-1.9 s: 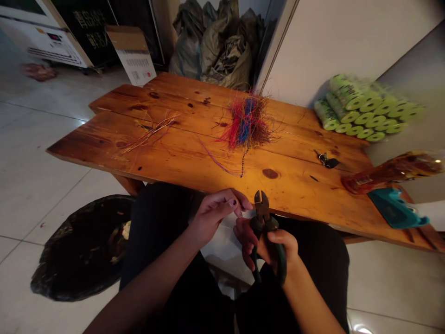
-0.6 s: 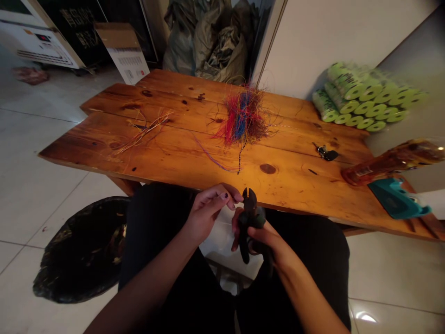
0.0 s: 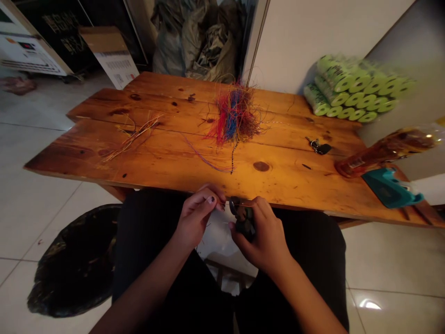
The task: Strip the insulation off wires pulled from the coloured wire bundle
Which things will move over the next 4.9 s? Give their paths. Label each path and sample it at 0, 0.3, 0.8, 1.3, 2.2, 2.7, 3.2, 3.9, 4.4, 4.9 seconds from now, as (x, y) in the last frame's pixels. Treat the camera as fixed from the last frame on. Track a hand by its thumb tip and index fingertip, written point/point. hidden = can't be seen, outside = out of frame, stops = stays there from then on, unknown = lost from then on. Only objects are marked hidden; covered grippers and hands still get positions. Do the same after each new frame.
green-handled cutting pliers: (243, 219) (244, 220) (243, 219) (243, 219) (241, 224) (263, 225) (318, 177) (302, 169) stops
thin copper-coloured wire: (227, 201) (228, 200) (228, 201) (232, 208) (230, 199) (225, 199) (177, 172) (235, 170) (344, 131) (293, 159)
left hand: (213, 197)/(220, 211) (211, 197)/(217, 212) (211, 197)/(215, 212) (217, 200)/(217, 217) (216, 175)/(211, 202) (208, 175)/(202, 200) (153, 157)/(152, 179) (213, 157)/(213, 179) (207, 168)/(213, 179) (197, 151)/(199, 157)
right hand: (234, 225)/(238, 212) (235, 226)/(240, 212) (234, 226)/(238, 213) (233, 226)/(236, 221) (233, 226)/(231, 235) (256, 230)/(257, 239) (309, 176)/(313, 185) (265, 168)/(247, 165) (339, 127)/(331, 135) (292, 156)/(286, 162)

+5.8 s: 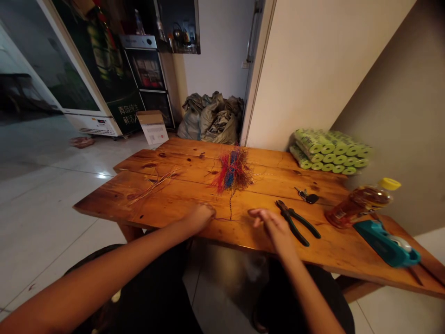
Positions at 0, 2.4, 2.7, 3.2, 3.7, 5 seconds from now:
purple wire: (215, 212) (228, 205) (239, 205) (240, 214) (241, 212) (241, 217)
thin copper-coloured wire: (257, 215) (274, 211) (260, 211) (236, 225) (236, 223) (237, 220)
left hand: (212, 214)/(212, 218) (231, 211)/(229, 210) (239, 214)/(237, 213) (239, 222)/(230, 217) (238, 223)/(232, 219) (238, 224)/(239, 220)
right hand: (259, 209)/(251, 213) (275, 209)/(266, 204) (261, 212)/(255, 205) (240, 226)/(231, 223) (240, 220)/(233, 222) (239, 221)/(237, 221)

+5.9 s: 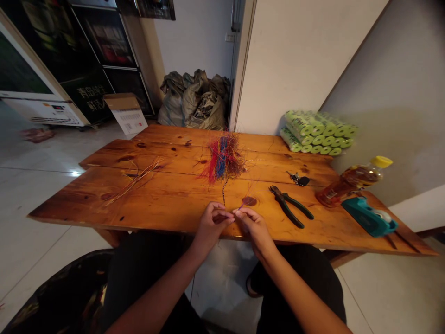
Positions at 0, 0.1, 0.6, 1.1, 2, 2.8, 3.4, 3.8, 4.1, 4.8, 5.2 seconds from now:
left hand: (234, 218)/(224, 209) (234, 218)/(227, 211) (231, 217)/(225, 218) (225, 212)/(223, 208) (227, 212)/(226, 205) (228, 216)/(222, 221) (228, 217)/(233, 212) (225, 214)/(229, 218) (230, 220)/(230, 217) (231, 220)/(230, 210) (230, 216)/(226, 216)
right hand: (236, 212)/(235, 212) (236, 212)/(235, 213) (234, 214)/(232, 215) (234, 213)/(231, 215) (234, 215)/(232, 216) (238, 213)/(236, 215) (233, 217)/(230, 220) (236, 214)/(232, 216) stops

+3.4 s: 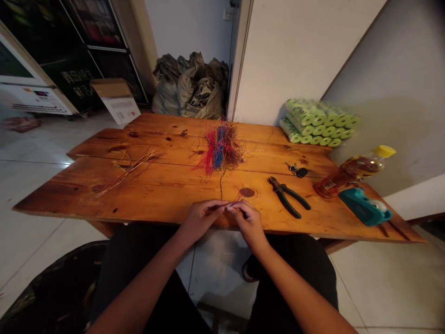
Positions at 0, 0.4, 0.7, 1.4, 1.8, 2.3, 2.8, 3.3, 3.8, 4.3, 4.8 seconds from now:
purple wire: (232, 203) (229, 203) (231, 203) (231, 205) (230, 204) (228, 197) (226, 195) (225, 194) (207, 183) (206, 184) (204, 184)
thin copper-coloured wire: (228, 206) (228, 205) (229, 205) (229, 207) (230, 206) (235, 197) (238, 200) (235, 202) (240, 196) (230, 208) (240, 195)
left hand: (225, 209)/(230, 203) (222, 205)/(226, 209) (228, 212)/(227, 208) (228, 211)/(227, 201) (227, 207)/(223, 207) (219, 200)/(219, 201) (215, 198)/(216, 199) (217, 199)/(217, 200) (206, 193)/(206, 191) stops
right hand: (230, 208)/(227, 211) (233, 205)/(230, 207) (234, 205)/(230, 207) (232, 207)/(229, 210) (233, 207)/(230, 208) (238, 201)/(234, 197) (241, 199)/(239, 201) (237, 203)/(234, 205) (242, 200)/(239, 198) (233, 207)/(228, 208) (248, 198)/(243, 195)

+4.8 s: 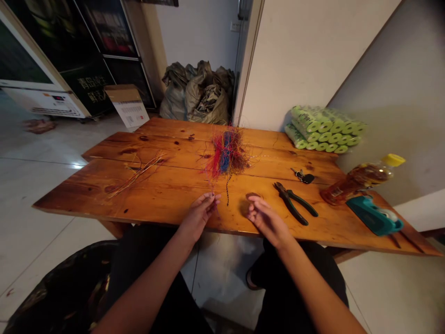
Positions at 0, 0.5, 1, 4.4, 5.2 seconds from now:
purple wire: (212, 187) (225, 195) (236, 206) hidden (134, 178)
left hand: (215, 197)/(214, 195) (225, 203)/(223, 204) (233, 214)/(233, 214) unknown
right hand: (256, 203)/(251, 200) (255, 203)/(252, 199) (246, 209)/(241, 199) (248, 200)/(241, 202) (256, 201)/(246, 199)

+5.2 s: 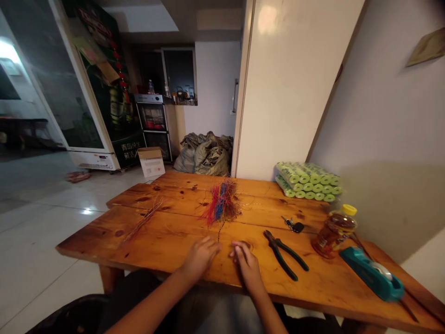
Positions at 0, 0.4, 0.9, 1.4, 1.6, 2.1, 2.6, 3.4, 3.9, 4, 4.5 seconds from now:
thin red wire: hidden hidden (207, 228) (208, 233) (209, 236) (233, 272) (242, 261) (239, 269) (250, 279) stops
left hand: (219, 249)/(221, 250) (243, 321)/(248, 315) (206, 234)/(203, 230) (207, 240)/(211, 243) (208, 240)/(212, 246) (233, 303)/(234, 318) (204, 229)/(201, 227) (234, 297)/(233, 310) (224, 222)/(220, 222) (223, 223)/(219, 221) (219, 231)/(220, 235)
right hand: (240, 247)/(233, 246) (242, 257)/(235, 252) (259, 250)/(256, 255) (246, 246)/(238, 252) (240, 246)/(230, 253) (238, 248)/(230, 248) (245, 244)/(243, 248) (242, 248)/(238, 252) (252, 242)/(247, 246) (251, 243)/(246, 246) (249, 244)/(241, 245)

